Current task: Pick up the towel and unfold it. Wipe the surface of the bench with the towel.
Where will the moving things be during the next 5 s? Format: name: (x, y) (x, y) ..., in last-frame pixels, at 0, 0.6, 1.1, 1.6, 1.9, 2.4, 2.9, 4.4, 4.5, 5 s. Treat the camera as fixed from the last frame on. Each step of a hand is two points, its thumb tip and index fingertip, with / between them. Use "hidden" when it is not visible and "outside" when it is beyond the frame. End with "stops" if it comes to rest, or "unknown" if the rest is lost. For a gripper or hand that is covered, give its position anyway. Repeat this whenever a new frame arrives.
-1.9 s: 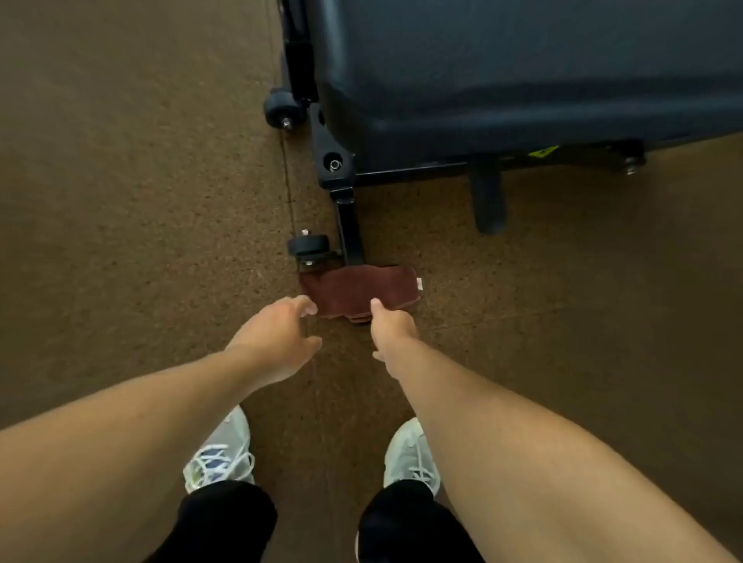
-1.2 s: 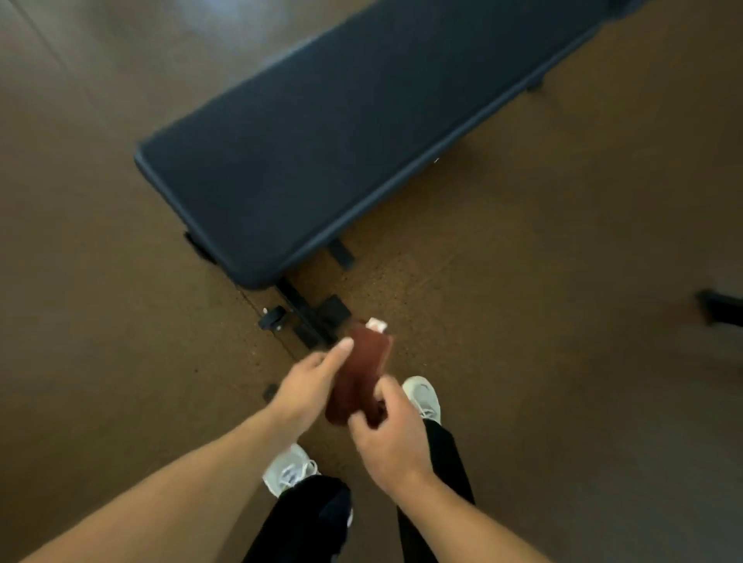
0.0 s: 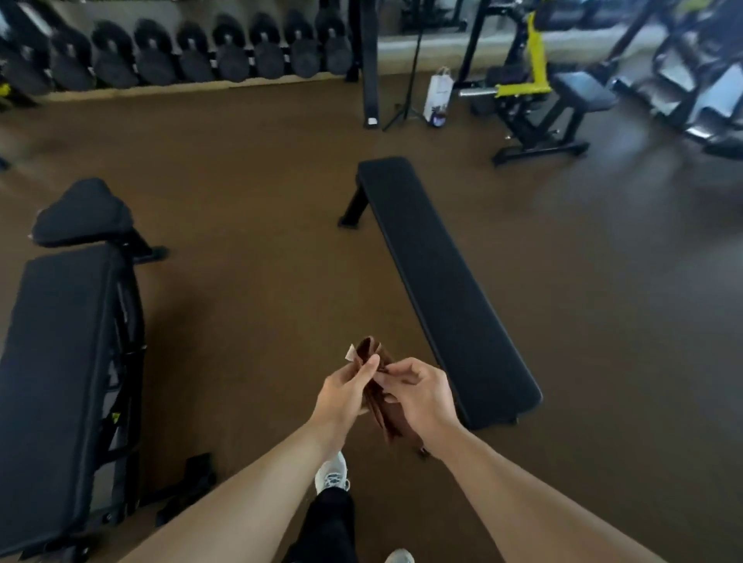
brown towel with white tag: (378, 392) (443, 298) (514, 324) (554, 319) (554, 308) (530, 349) (503, 377) (481, 368) (483, 368) (518, 370)
left hand: (378, 358)/(386, 367) (437, 275)/(445, 286) (498, 293)/(501, 302) (499, 295)/(503, 290) (515, 269)/(516, 266) (493, 336)/(491, 340) (475, 347)/(474, 342) (463, 366)/(474, 357) (466, 371)/(476, 359) (507, 381)/(514, 362)
right hand: (377, 372)/(381, 374) (479, 295)/(490, 292) (548, 312)/(538, 311) (631, 324)/(619, 322) (633, 314)/(625, 312) (586, 369)/(578, 371) (551, 386)/(551, 384) (466, 378)/(478, 368) (469, 377)/(482, 367) (510, 386)/(518, 371)

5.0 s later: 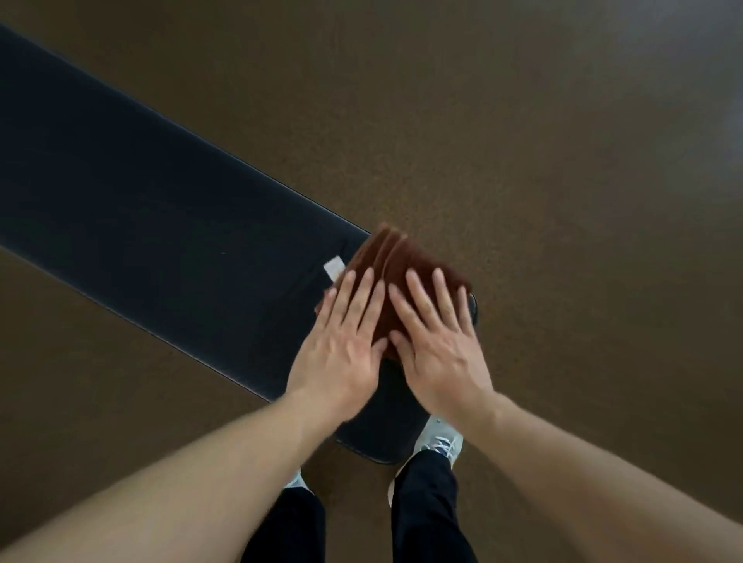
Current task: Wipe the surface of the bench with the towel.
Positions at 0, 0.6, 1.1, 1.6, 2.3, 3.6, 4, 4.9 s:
brown towel with white tag: (392, 288) (383, 253) (293, 371) (323, 231) (434, 348) (280, 221) (382, 266) (290, 367)
left hand: (385, 335)/(374, 280) (376, 267)/(371, 218) (257, 433)/(262, 383) (315, 254)/(316, 206) (369, 397)/(392, 348) (201, 179)/(224, 146) (276, 269)/(299, 223) (270, 293)/(298, 265)
right hand: (397, 334)/(395, 287) (391, 276)/(391, 231) (278, 433)/(285, 383) (337, 259)/(340, 217) (411, 377)/(447, 332) (247, 222)/(269, 186) (378, 266)/(400, 235) (247, 394)/(265, 350)

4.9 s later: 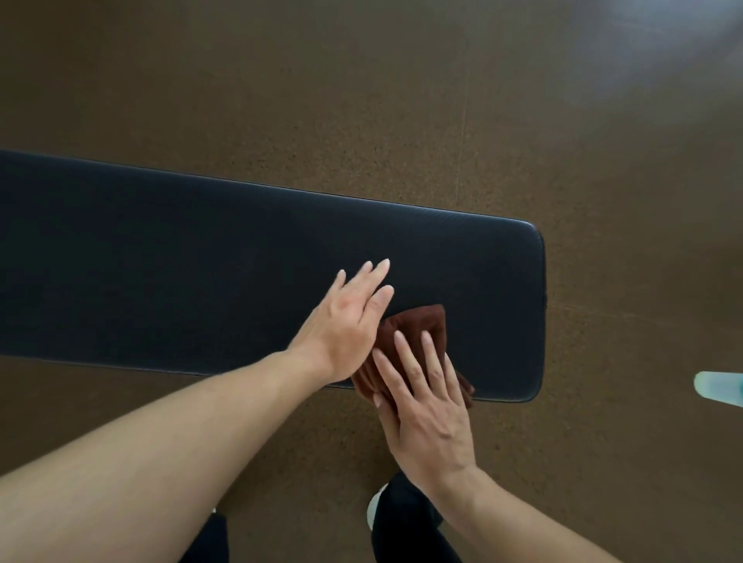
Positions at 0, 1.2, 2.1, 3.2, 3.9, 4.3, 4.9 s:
brown towel with white tag: (412, 354) (205, 331) (243, 228) (136, 209) (231, 332) (146, 306) outside
left hand: (386, 287)/(387, 257) (108, 269)/(122, 226) (71, 276)/(96, 223) outside/(5, 207) (3, 264)/(36, 226) outside outside
right hand: (383, 396)/(384, 348) (179, 364)/(185, 319) (211, 236)/(253, 199) (123, 225)/(141, 187) (218, 356)/(242, 311) (112, 322)/(159, 290) outside

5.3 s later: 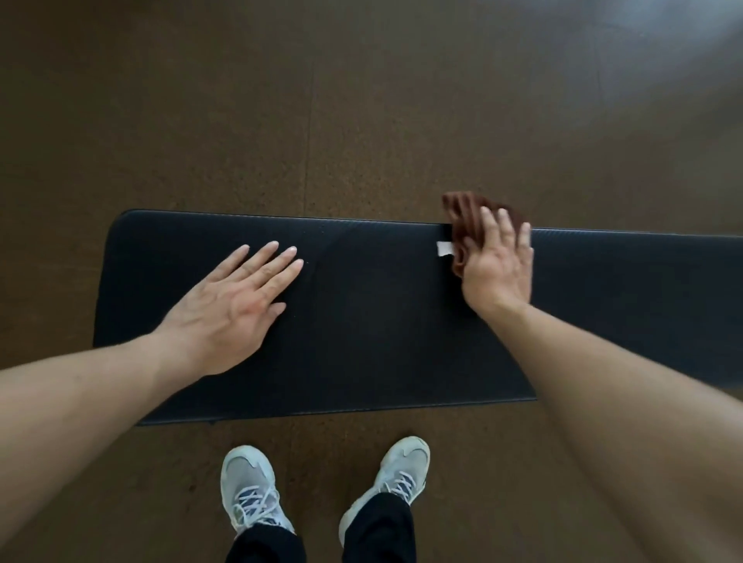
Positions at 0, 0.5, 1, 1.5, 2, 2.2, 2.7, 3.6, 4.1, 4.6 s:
brown towel with white tag: (478, 232) (319, 374) (509, 355) (493, 258) (157, 297) (301, 230) (107, 240) (464, 327) (164, 382) (446, 296)
left hand: (279, 298)/(293, 253) (291, 316)/(310, 275) (405, 324)/(417, 290) (339, 313)/(350, 266) (71, 297)/(63, 242) (51, 300)/(43, 245) (0, 302)/(1, 251) (235, 348)/(236, 294) (86, 353)/(104, 297) (179, 346)/(173, 293)
right hand: (469, 237)/(485, 210) (309, 424)/(295, 374) (512, 385)/(511, 341) (467, 266)/(494, 236) (154, 332)/(134, 287) (290, 252)/(308, 216) (92, 267)/(87, 233) (452, 350)/(465, 316) (140, 437)/(117, 382) (429, 319)/(450, 287)

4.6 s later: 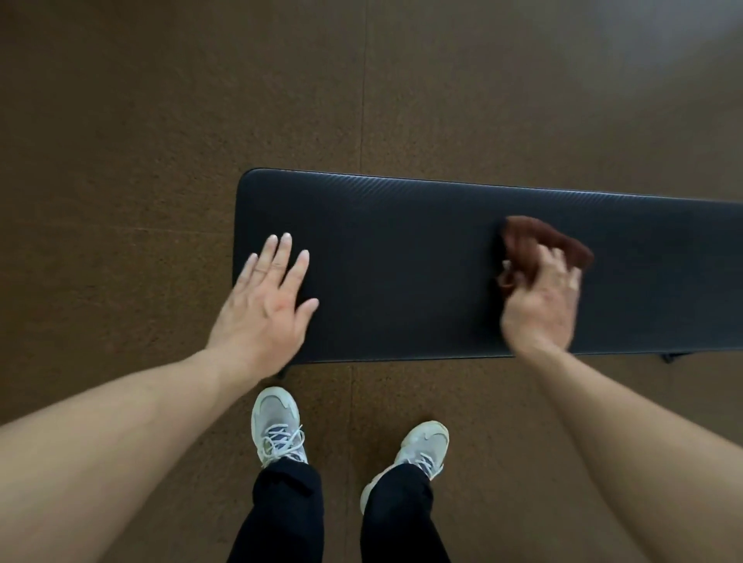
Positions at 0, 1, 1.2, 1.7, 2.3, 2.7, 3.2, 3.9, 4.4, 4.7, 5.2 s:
brown towel with white tag: (541, 255) (273, 172) (268, 179) (264, 335) (592, 320) (686, 292) (428, 299) (247, 265) (311, 314) (480, 288) outside
left hand: (312, 294)/(301, 246) (192, 288)/(185, 240) (183, 284)/(173, 240) (213, 303)/(213, 256) (462, 315)/(422, 262) (473, 323)/(432, 261) (338, 350)/(335, 303) (194, 361)/(172, 332) (283, 329)/(261, 279) (466, 310)/(439, 261) (645, 289)/(626, 249)
right hand: (524, 276)/(543, 248) (271, 189)/(270, 151) (255, 186)/(261, 158) (291, 375)/(249, 352) (591, 352)/(592, 313) (662, 292)/(688, 280) (438, 332)/(427, 296) (240, 300)/(225, 264) (321, 353)/(297, 316) (486, 326)/(478, 285) outside

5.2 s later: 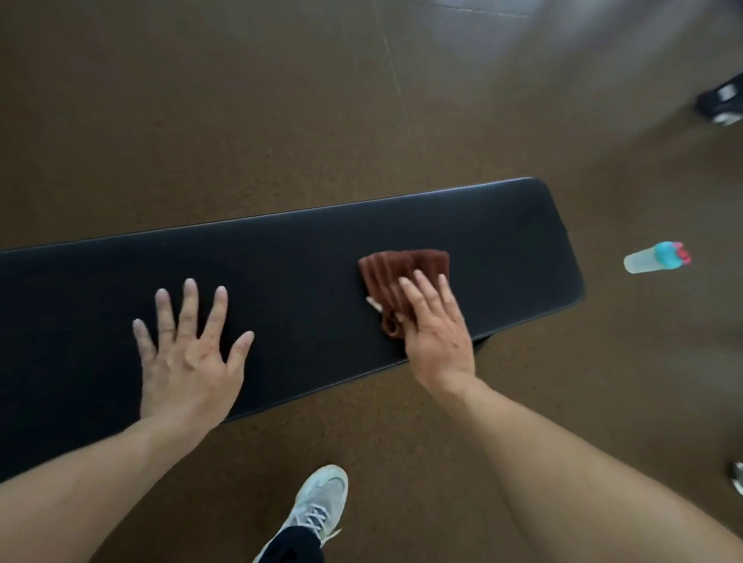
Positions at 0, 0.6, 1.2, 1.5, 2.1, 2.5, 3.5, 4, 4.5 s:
brown towel with white tag: (404, 287) (369, 282) outside outside outside outside (224, 248) (184, 241) (263, 266)
left hand: (240, 333)/(213, 288) (231, 400)/(210, 345) outside outside outside outside (165, 413)/(141, 364) (127, 424)/(124, 371) (175, 355)/(135, 322)
right hand: (406, 311)/(407, 275) (348, 304)/(368, 272) outside outside outside outside (253, 270)/(222, 237) (189, 271)/(182, 248) (301, 278)/(273, 257)

